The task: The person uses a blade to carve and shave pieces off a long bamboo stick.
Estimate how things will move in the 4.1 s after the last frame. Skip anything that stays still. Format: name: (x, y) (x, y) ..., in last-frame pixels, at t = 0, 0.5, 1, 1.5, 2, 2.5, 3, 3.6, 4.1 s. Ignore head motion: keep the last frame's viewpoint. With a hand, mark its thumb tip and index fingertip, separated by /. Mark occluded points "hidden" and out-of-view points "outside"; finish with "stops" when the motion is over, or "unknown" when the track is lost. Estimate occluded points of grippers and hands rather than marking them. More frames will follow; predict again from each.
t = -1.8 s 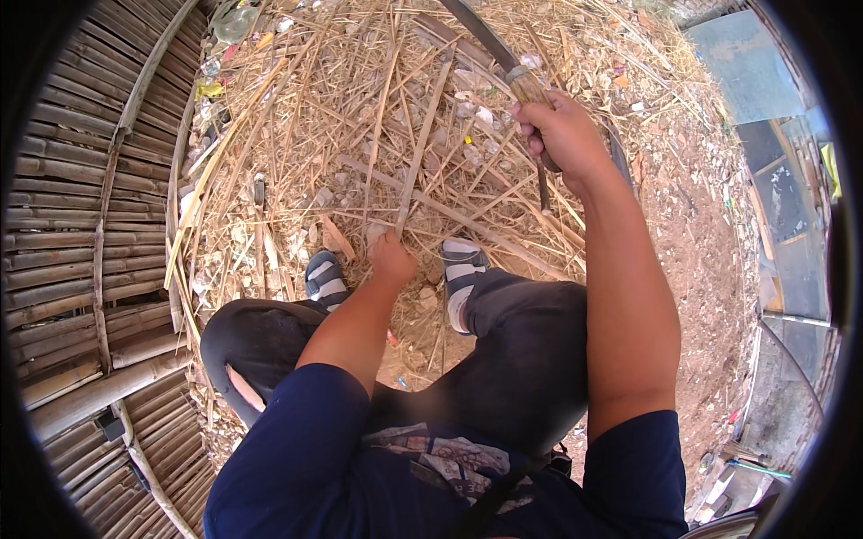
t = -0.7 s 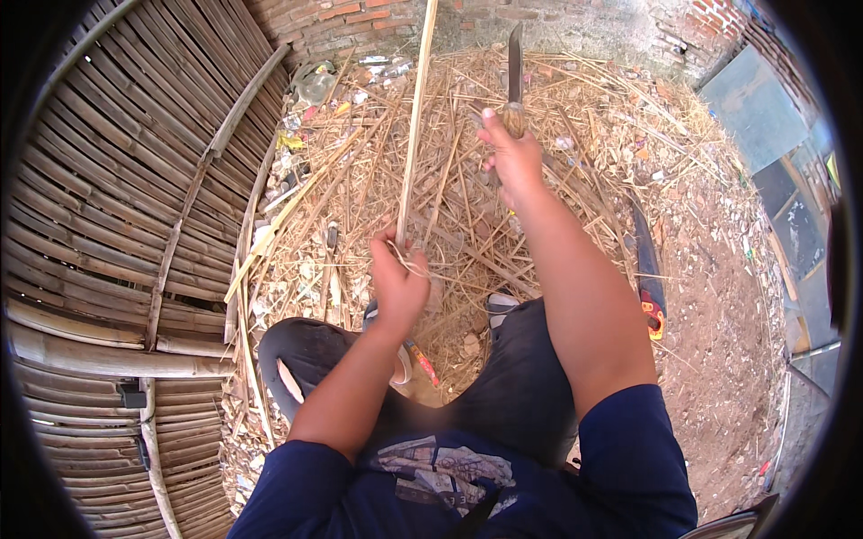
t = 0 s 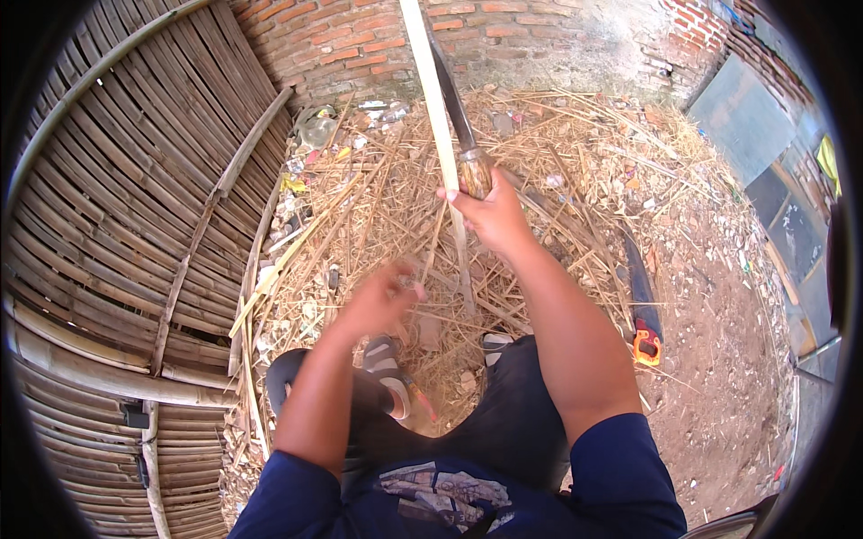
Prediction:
machete with wooden handle: (456, 115) (388, 200) (374, 214) (376, 267) (373, 291) (355, 283) (367, 290) (364, 284) (376, 290)
long pale bamboo strip: (440, 128) (350, 188) (293, 243) (280, 267) (277, 275) (281, 275) stops
left hand: (409, 290)/(403, 270) (200, 77)/(209, 90) (123, 196)/(139, 182) (155, 238)/(172, 237) (168, 252)/(184, 257) (157, 254)/(185, 254) (150, 269)/(182, 262) stops
right hand: (439, 193)/(461, 177) (417, 256)/(417, 225) (422, 262)/(432, 238) (396, 310)/(411, 300) (393, 329)/(402, 315) (383, 333)/(389, 318) (383, 334)/(392, 321) (378, 329)/(387, 318) (393, 337)/(402, 323)

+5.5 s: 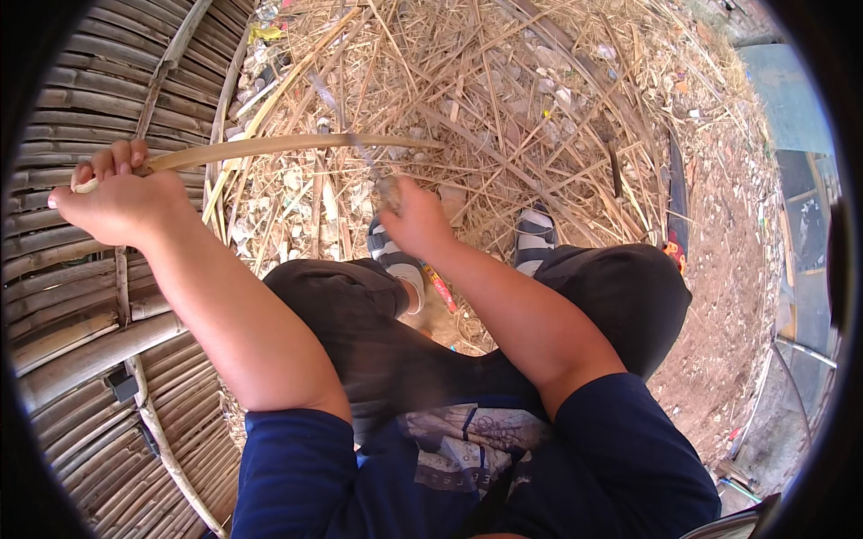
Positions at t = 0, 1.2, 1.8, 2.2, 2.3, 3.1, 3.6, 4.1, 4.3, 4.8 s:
machete with wooden handle: (359, 146) (334, 140) (291, 136) (415, 145) (361, 127) (337, 140) (356, 139) (409, 141) (280, 132) (280, 138)
long pale bamboo strip: (270, 144) (279, 138) (272, 136) (272, 135) (268, 136) (279, 143) (284, 138) (268, 127) (253, 132) (257, 140)
left hand: (63, 192)/(93, 173) (78, 159)/(92, 179) (72, 153)/(90, 182) (64, 165)/(89, 191) (62, 163)/(87, 192) (62, 179)/(83, 203) (63, 168)/(82, 195) (74, 140)/(87, 164) (81, 139)/(93, 147) (88, 160)/(98, 164)
right hand: (390, 212)/(400, 192) (379, 210)/(387, 188) (354, 209)/(361, 185) (413, 199)/(426, 186) (382, 197)/(391, 179) (388, 208)/(396, 185) (387, 210)/(397, 186) (410, 199)/(422, 186) (335, 205)/(347, 183) (343, 213)/(350, 188)

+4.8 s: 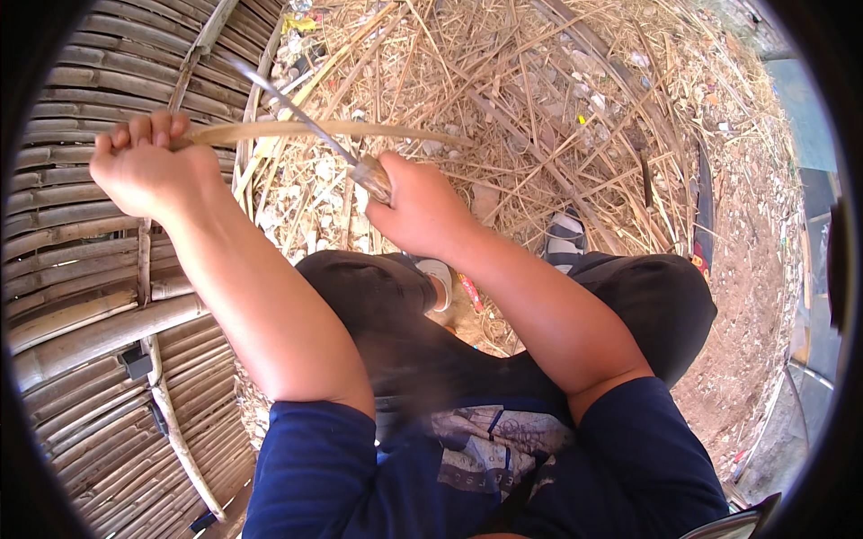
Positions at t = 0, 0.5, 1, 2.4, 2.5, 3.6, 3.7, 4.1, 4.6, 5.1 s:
machete with wooden handle: (316, 128) (379, 131) (420, 135) (460, 157) (397, 126) (448, 149) (446, 145) (366, 133) (295, 153) (408, 142)
long pale bamboo strip: (294, 128) (298, 124) (299, 125) (307, 122) (308, 113) (308, 112) (303, 115) (298, 133) (305, 133) (309, 130)
left hand: (114, 139)/(124, 143) (116, 132)/(124, 137) (115, 131)/(122, 135) (99, 157)/(121, 127) (97, 143)/(123, 104) (75, 153)/(123, 120) (76, 151)/(120, 125) (64, 164)/(75, 192) (85, 154)/(94, 181) (90, 147)/(99, 171)
right hand: (378, 206)/(385, 182) (405, 202)/(411, 180) (437, 199)/(452, 179) (457, 206)/(472, 196) (409, 188)/(421, 174) (445, 207)/(458, 190) (444, 204)/(458, 190) (398, 206)/(408, 186) (377, 214)/(383, 191) (424, 208)/(437, 190)

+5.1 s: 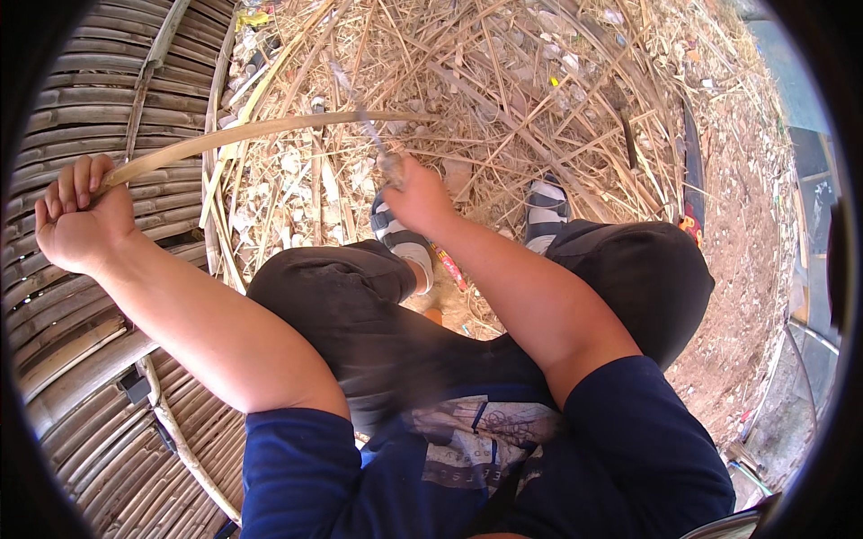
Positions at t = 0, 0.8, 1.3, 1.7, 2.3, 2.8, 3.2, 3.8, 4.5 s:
machete with wooden handle: (367, 124) (263, 145) (314, 122) (411, 125) (310, 122) (397, 124) (243, 143) (466, 20) (381, 40)
long pale bamboo strip: (256, 129) (252, 134) (243, 128) (244, 138) (242, 127) (233, 128) (254, 120) (222, 126) (202, 162)
left hand: (50, 194)/(61, 215) (51, 202)/(64, 224) (32, 205)/(55, 234) (36, 226)/(63, 247) (50, 187)/(67, 208) (45, 175)/(62, 198) (45, 173)/(55, 196) (41, 320)/(57, 337) (51, 278)/(57, 241)
right hand: (390, 191)/(403, 171) (344, 208)/(346, 178) (343, 184)/(350, 163) (411, 179)/(422, 163) (348, 195)/(359, 167) (407, 182)/(420, 162) (337, 196)/(343, 164) (434, 88)/(446, 82) (486, 143)/(481, 100)

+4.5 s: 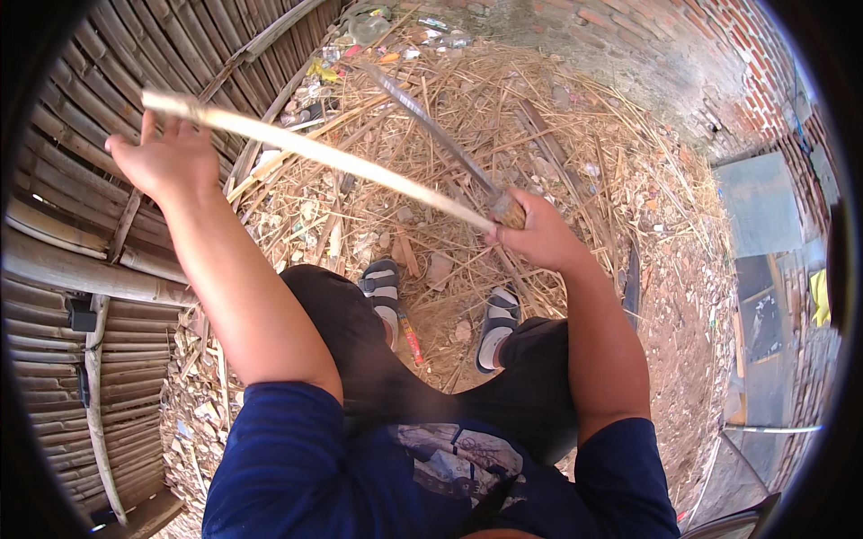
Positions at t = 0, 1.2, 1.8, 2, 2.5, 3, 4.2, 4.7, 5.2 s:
machete with wooden handle: (452, 148) (476, 129) (444, 139) (547, 85) (511, 101) (571, 94) (652, 149) (664, 162) (662, 169)
long pale bamboo strip: (337, 159) (562, 89) (563, 86) (569, 91) (562, 88) (554, 101) (559, 189) (560, 192) (550, 198)
left hand: (125, 134)/(149, 114) (448, 165)/(443, 188) (421, 160)/(409, 177) (425, 162)/(408, 182) (429, 164)/(418, 193) (426, 171)/(413, 201) (512, 493)/(540, 485) unknown
right hand: (490, 232)/(493, 207) (546, 194)/(558, 180) (537, 191)/(544, 177) (571, 172)/(584, 163) (562, 178)/(572, 167) (570, 160)/(582, 157) (600, 158)/(606, 161) (612, 160)/(620, 165) (613, 167)/(614, 168)

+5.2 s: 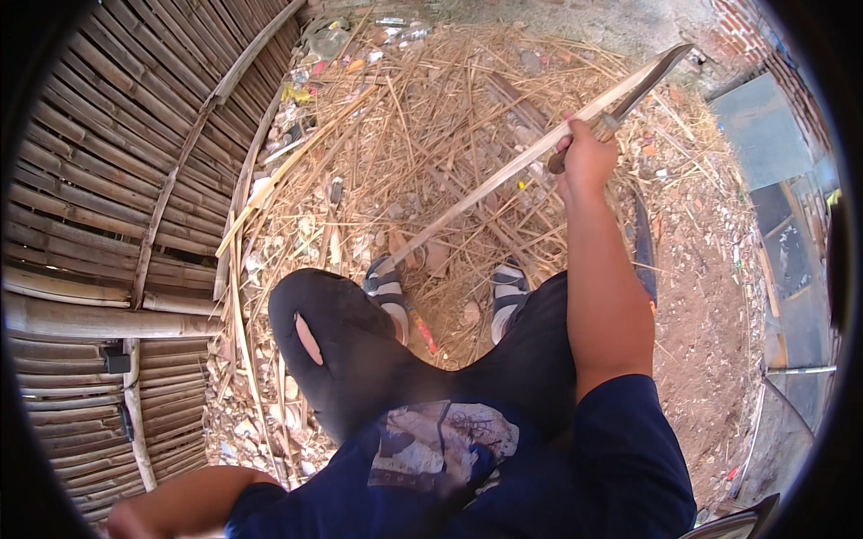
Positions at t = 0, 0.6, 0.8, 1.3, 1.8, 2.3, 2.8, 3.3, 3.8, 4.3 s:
machete with wooden handle: (624, 108) (626, 132) (628, 119) (401, 137) (351, 198) (360, 182) (394, 117) (447, 77) (446, 69) (437, 82)
long pale bamboo strip: (515, 166) (479, 144) (483, 140) (440, 59) (381, 119) (377, 135) (381, 155) (363, 162) (357, 160) (351, 181)
right hand: (571, 119)/(574, 120) (584, 119)/(575, 112) (583, 111)/(580, 108) (474, 172)/(486, 155) (444, 196)/(446, 179) (451, 199)/(448, 185) (471, 171)/(476, 160) (490, 147)/(498, 140) (500, 147)/(498, 139) (488, 148)/(495, 140)

